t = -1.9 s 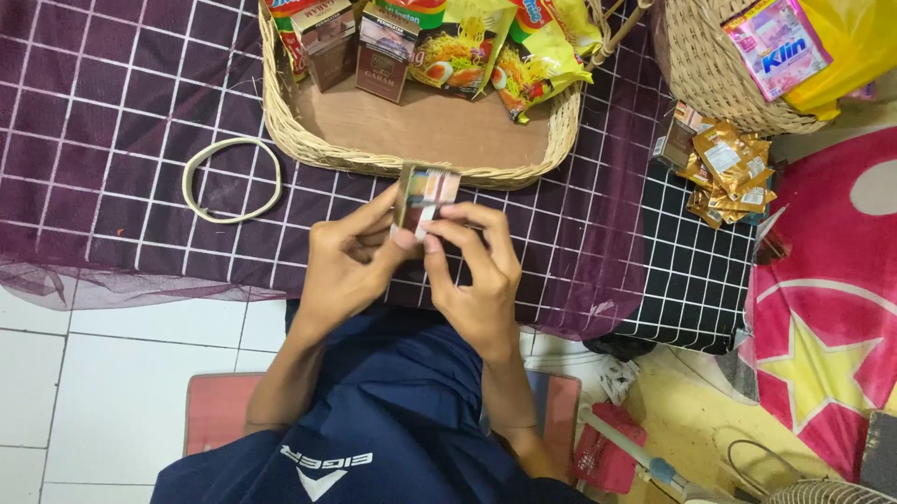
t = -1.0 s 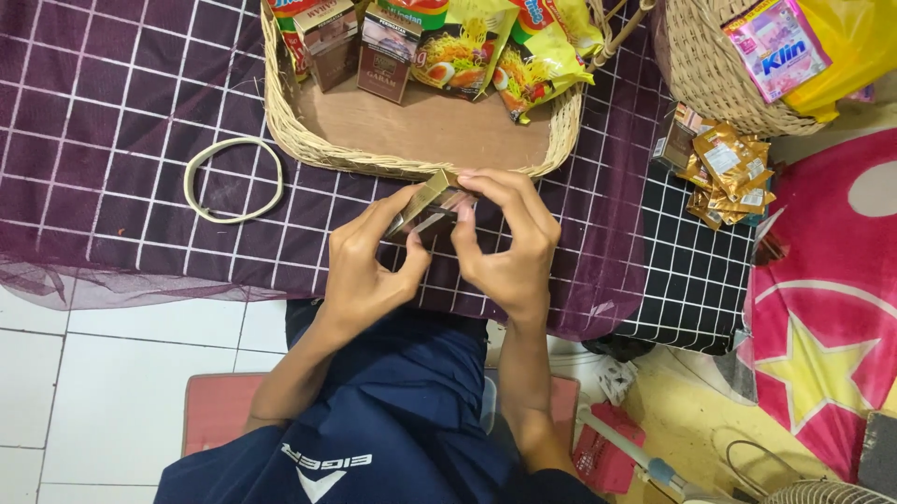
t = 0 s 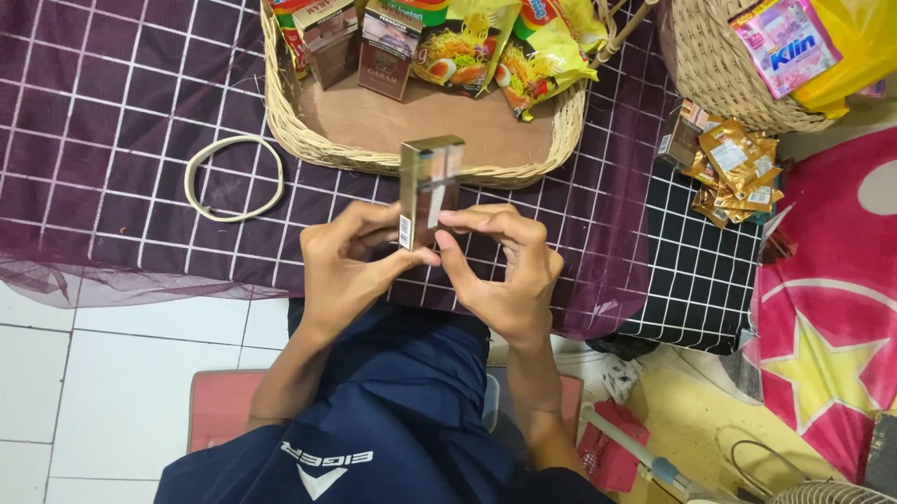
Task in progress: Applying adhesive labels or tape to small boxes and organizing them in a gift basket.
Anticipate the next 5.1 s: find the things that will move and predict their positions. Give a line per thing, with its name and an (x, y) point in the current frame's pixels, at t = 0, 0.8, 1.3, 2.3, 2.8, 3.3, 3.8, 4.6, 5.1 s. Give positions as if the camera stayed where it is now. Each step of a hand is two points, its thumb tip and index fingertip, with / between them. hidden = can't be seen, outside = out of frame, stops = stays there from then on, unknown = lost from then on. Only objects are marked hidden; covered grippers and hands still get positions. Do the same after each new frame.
brown and gold cigarette pack: (429, 190) (446, 199) (446, 202) (436, 198) (446, 191) (440, 196) (459, 202) (444, 191) (441, 195)
left hand: (435, 258)/(405, 210) (430, 246)/(425, 213) (427, 249)/(425, 219) (422, 243)/(414, 204) (430, 237)/(419, 198) (425, 221)/(414, 195) (430, 230)/(430, 192) (418, 238)/(404, 206) (415, 239)/(408, 218)
right hand: (435, 230)/(474, 222) (439, 235)/(486, 230) (436, 239)/(485, 230) (425, 234)/(448, 249) (446, 257)/(490, 180) (419, 227)/(443, 176) (427, 235)/(442, 192) (442, 228)/(483, 208) (425, 237)/(495, 220)

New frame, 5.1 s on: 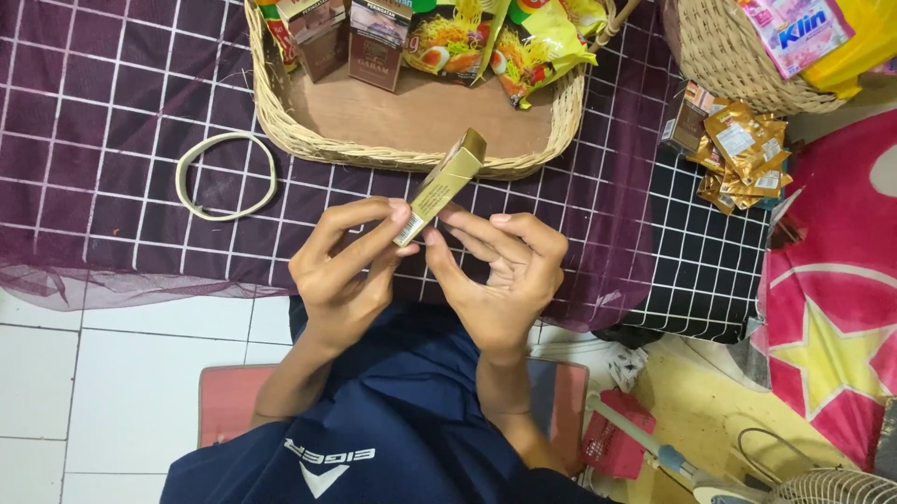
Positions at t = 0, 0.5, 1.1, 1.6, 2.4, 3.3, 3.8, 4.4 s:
brown and gold cigarette pack: (440, 188) (449, 190) (444, 190) (446, 190) (450, 191) (315, 139) (343, 129) (435, 218)
left hand: (414, 233)/(406, 211) (410, 229)/(413, 220) (411, 227)/(412, 215) (415, 231)/(414, 213) (418, 230)/(415, 209) (300, 199)/(276, 177) (371, 196)/(339, 187) (423, 264)/(435, 260)
right hand: (424, 231)/(496, 212) (433, 225)/(505, 217) (421, 228)/(499, 211) (429, 230)/(498, 219) (437, 223)/(485, 253) (548, 379)/(534, 379) (537, 365)/(539, 367) (444, 253)/(456, 237)

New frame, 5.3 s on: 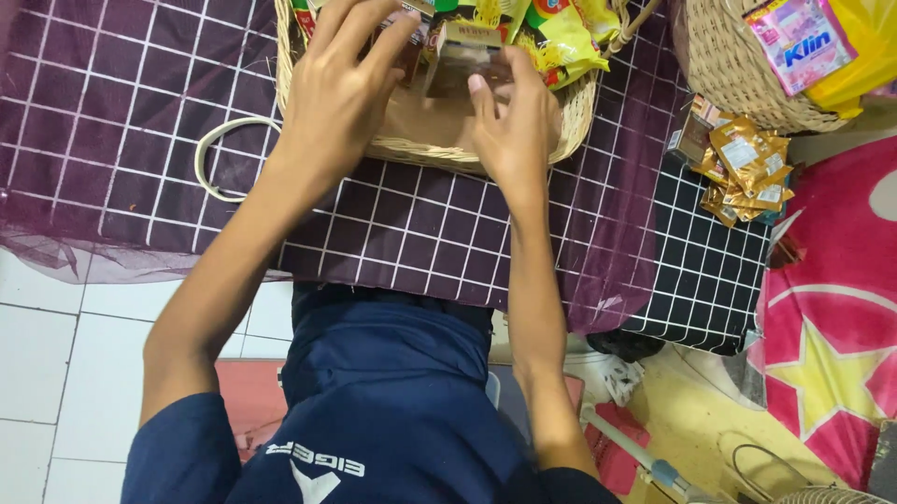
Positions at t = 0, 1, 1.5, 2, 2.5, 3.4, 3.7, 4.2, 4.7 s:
left hand: (387, 67)/(407, 18) (380, 60)/outside (395, 56)/outside (387, 62)/outside (386, 62)/outside (383, 66)/outside (387, 61)/outside (405, 40)/(439, 14) (409, 43)/(446, 1)
right hand: (479, 81)/(490, 63) (459, 65)/(483, 42) (463, 64)/(470, 67) (461, 74)/(448, 59) (456, 84)/(437, 79) (449, 62)/(474, 15) (450, 54)/(464, 13) (462, 44)/(462, 12) (462, 42)/(465, 12)

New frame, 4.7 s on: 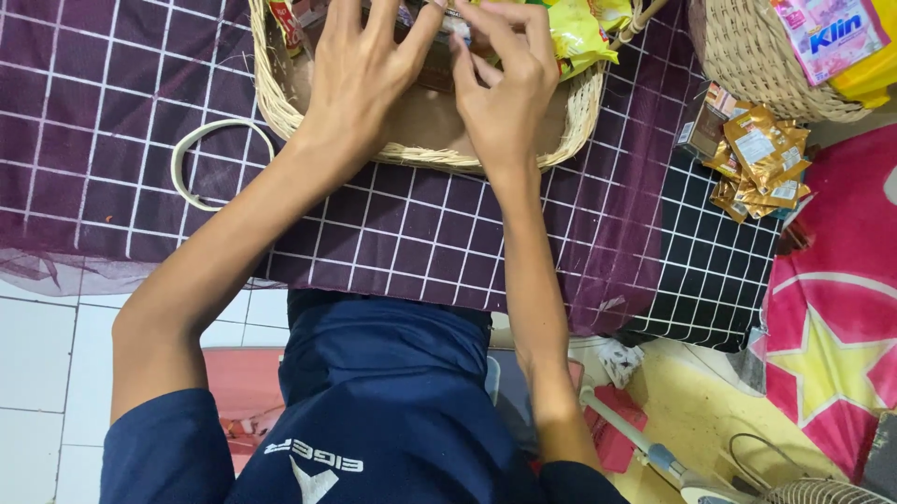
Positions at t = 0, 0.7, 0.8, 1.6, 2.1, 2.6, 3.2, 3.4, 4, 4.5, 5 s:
brown and gold cigarette pack: (443, 49) (451, 38) (450, 36) (449, 39) (444, 30) (445, 33) (446, 33) (446, 33) (445, 34) stops
left hand: (398, 34)/outside (377, 47)/outside (391, 45)/outside (416, 76)/(404, 23) (431, 73)/(390, 76) (428, 76)/(389, 82) (429, 86)/(393, 88) (427, 87)/(392, 87) (429, 90)/(389, 87) (435, 91)/(410, 86) (428, 90)/(398, 82)
right hand: (456, 34)/(458, 2) (451, 51)/(462, 0) (442, 53)/outside (446, 66)/(471, 1) (459, 61)/(423, 61) (462, 61)/(429, 74) (460, 62)/(429, 59) (464, 62)/(432, 74) (474, 58)/(441, 71) (480, 56)/(448, 68) (490, 59)/(459, 79)

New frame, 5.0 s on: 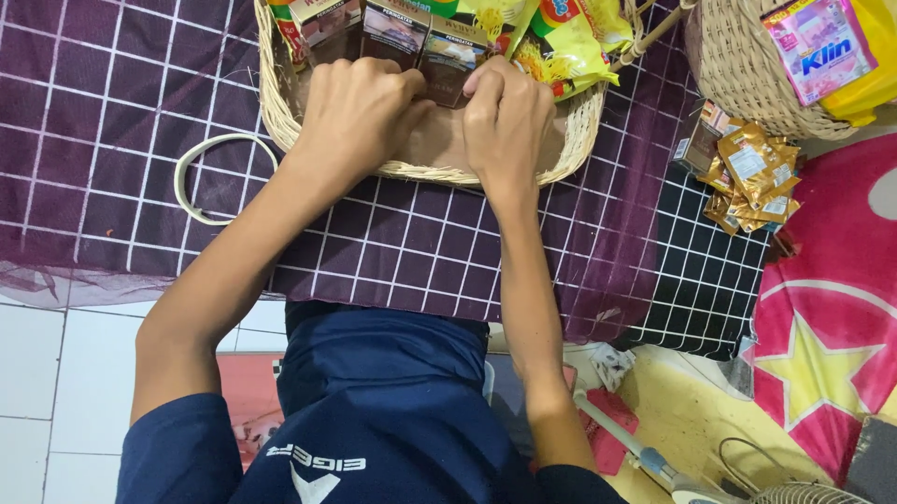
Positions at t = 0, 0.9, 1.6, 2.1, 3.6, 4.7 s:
left hand: (431, 106)/(401, 98) (301, 217)/(264, 173) (217, 199)/(214, 237) (348, 117)/(352, 88) (391, 44)/(413, 32) (389, 65)/(431, 9)
right hand: (495, 81)/(464, 98) (514, 73)/(466, 76) (459, 87)/(420, 87) (421, 92)/(429, 29) (437, 58)/(447, 28) (443, 74)/(454, 21)

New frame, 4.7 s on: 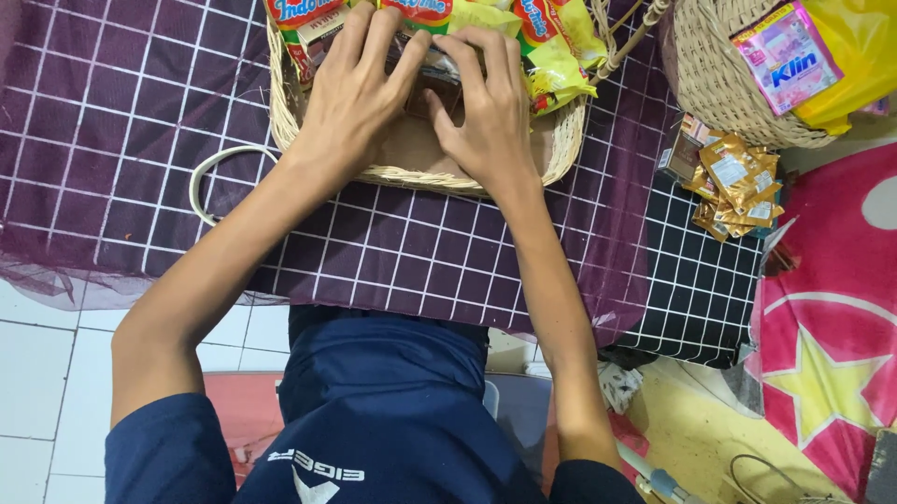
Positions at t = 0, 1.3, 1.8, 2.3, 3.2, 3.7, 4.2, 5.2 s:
left hand: (383, 80)/(418, 28) (385, 75)/(421, 33) (391, 65)/(423, 34) (386, 79)/(431, 33) (389, 80)/(424, 36) (382, 85)/(422, 30) (393, 73)/(426, 35) (399, 71)/(447, 43)
right hand: (432, 87)/(438, 38) (443, 71)/(447, 45) (462, 67)/(454, 52) (450, 103)/(461, 52) (431, 117)/(454, 49) (437, 100)/(454, 50) (428, 101)/(443, 40) (509, 76)/(488, 65)

